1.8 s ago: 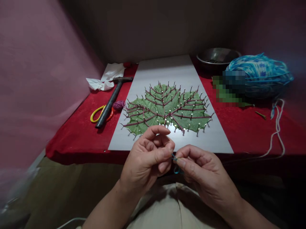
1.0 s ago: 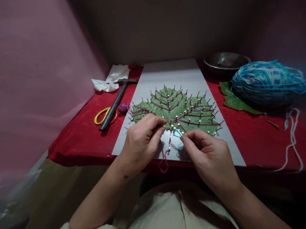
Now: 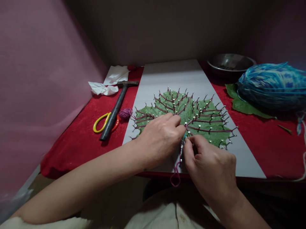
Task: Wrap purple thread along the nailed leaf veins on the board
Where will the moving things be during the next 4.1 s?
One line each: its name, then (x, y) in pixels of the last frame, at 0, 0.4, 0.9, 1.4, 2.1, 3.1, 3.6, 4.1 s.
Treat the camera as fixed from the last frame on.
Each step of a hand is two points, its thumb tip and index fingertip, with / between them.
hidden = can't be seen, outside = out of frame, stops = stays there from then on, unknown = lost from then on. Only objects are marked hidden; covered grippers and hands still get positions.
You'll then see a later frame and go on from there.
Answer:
blue yarn strand: (186, 135) (182, 143) (193, 155) (193, 156) (196, 163) (198, 164) (205, 157) (189, 145)
left hand: (182, 132)/(175, 136) (180, 132)/(176, 137) (180, 133)/(177, 136) (179, 133)/(181, 135) (183, 137)/(184, 133) (179, 140)/(179, 142) (177, 144)/(177, 149) (177, 140)/(178, 144)
right hand: (189, 139)/(189, 145) (187, 150)/(188, 159) (208, 171)/(206, 157) (211, 172)/(205, 178) (217, 194)/(209, 199) (220, 195)/(219, 202) (241, 189)/(228, 179) (200, 141)/(194, 143)

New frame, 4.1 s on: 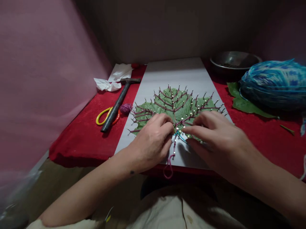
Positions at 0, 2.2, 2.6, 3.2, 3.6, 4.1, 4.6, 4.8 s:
yellow and orange handled scissors: (110, 114) (133, 139) (139, 138) (149, 134) (152, 134) (114, 121) (89, 113) (90, 116)
blue yarn strand: (182, 138) (172, 128) (174, 130) (180, 135) (183, 136) (191, 150) (192, 148) (191, 146)
left hand: (171, 133)/(172, 137) (117, 142)/(117, 148) (116, 147)/(122, 149) (136, 137)/(134, 135) (138, 136)/(137, 136) unknown
right hand: (192, 135)/(187, 137) (173, 129)/(177, 133) (175, 130)/(175, 132) (174, 129)/(178, 131) (174, 128)/(177, 131) (197, 160)/(203, 164) (211, 168)/(206, 158) (206, 162)/(206, 161)

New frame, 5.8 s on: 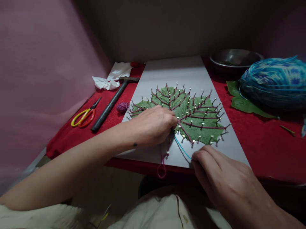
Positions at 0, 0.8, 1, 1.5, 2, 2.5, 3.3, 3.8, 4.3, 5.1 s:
blue yarn strand: (183, 149) (183, 147) (180, 147) (179, 148) (181, 153) (180, 155) (180, 155) (183, 153) (182, 135) (176, 114)
left hand: (167, 126)/(168, 132) (168, 129)/(171, 134) (168, 127)/(175, 129) (170, 127)/(170, 133) (168, 129)/(173, 134) (170, 128)/(172, 134) (167, 127)/(171, 131) (169, 128)/(171, 133) (169, 128)/(171, 132) (172, 126)/(175, 125)
right hand: (200, 163)/(196, 171) (205, 176)/(189, 159) (203, 177)/(186, 159) (197, 178)/(184, 163) (203, 182)/(189, 174) (198, 181)/(190, 183) (196, 181)/(189, 181) (197, 177)/(195, 179) (190, 126)/(195, 130) (177, 109)/(176, 111)

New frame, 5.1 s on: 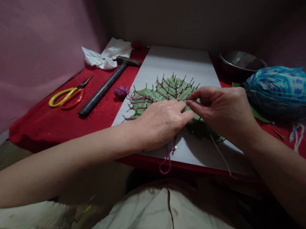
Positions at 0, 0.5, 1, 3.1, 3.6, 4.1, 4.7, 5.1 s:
blue yarn strand: (187, 107) (195, 120) (189, 127) (192, 131) (193, 133) (192, 133) stops
left hand: (180, 120)/(183, 119) (188, 123)/(180, 128) (184, 133)/(177, 133) (176, 121)/(178, 126) (177, 124)/(177, 128) (176, 115)/(181, 121) (171, 130)/(176, 128) (172, 136)/(174, 131)
right hand: (190, 101)/(188, 103) (199, 119)/(196, 121) (203, 123)/(190, 129) (211, 128)/(197, 131) (211, 130)/(196, 135) unknown

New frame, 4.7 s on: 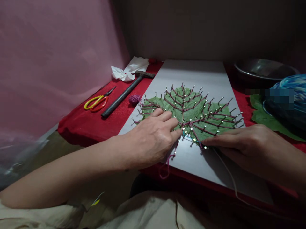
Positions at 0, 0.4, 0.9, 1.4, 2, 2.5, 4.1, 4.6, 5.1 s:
blue yarn strand: (192, 141) (192, 141) (192, 141) (193, 140) (195, 128) (188, 132) (193, 135) (194, 138) (195, 141)
left hand: (172, 136)/(178, 135) (174, 142)/(177, 138) (173, 142)/(175, 140) (171, 141)/(178, 140) (174, 140)/(176, 141) (175, 140)/(176, 141) (190, 137)/(185, 137) (190, 134)/(185, 135) (187, 132)/(194, 128)
right hand: (220, 139)/(201, 146) (218, 140)/(200, 145) (217, 141)/(200, 144) (220, 142)/(201, 143) (205, 123)/(204, 127) (192, 129)/(192, 137) (212, 135)/(195, 139) (213, 142)/(206, 146) (212, 149)/(202, 154)

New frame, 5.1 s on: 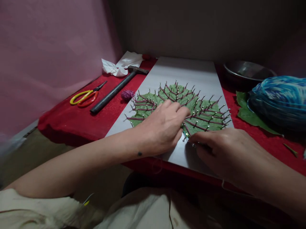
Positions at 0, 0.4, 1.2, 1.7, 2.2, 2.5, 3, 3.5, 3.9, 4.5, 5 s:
blue yarn strand: (187, 136) (187, 136) (188, 136) (183, 129) (186, 134) (184, 134) (184, 134) (191, 138) (197, 142) (198, 143) (193, 139)
left hand: (180, 128)/(186, 124) (181, 136)/(177, 139) (182, 140)/(176, 141) (180, 139)/(175, 141) (179, 139)/(179, 140) (173, 137)/(183, 138) (171, 143)/(180, 138) (186, 137)/(181, 138) (189, 134)/(184, 138) (188, 134)/(186, 138) (191, 135)/(185, 141)
right hand: (203, 143)/(194, 148) (193, 141)/(189, 146) (200, 135)/(196, 139) (192, 127)/(189, 131) (198, 135)/(193, 142) (202, 139)/(197, 146) (201, 145)/(199, 153) (203, 146)/(198, 151) (210, 145)/(212, 155) (215, 152)/(209, 157) (202, 140)/(202, 145)

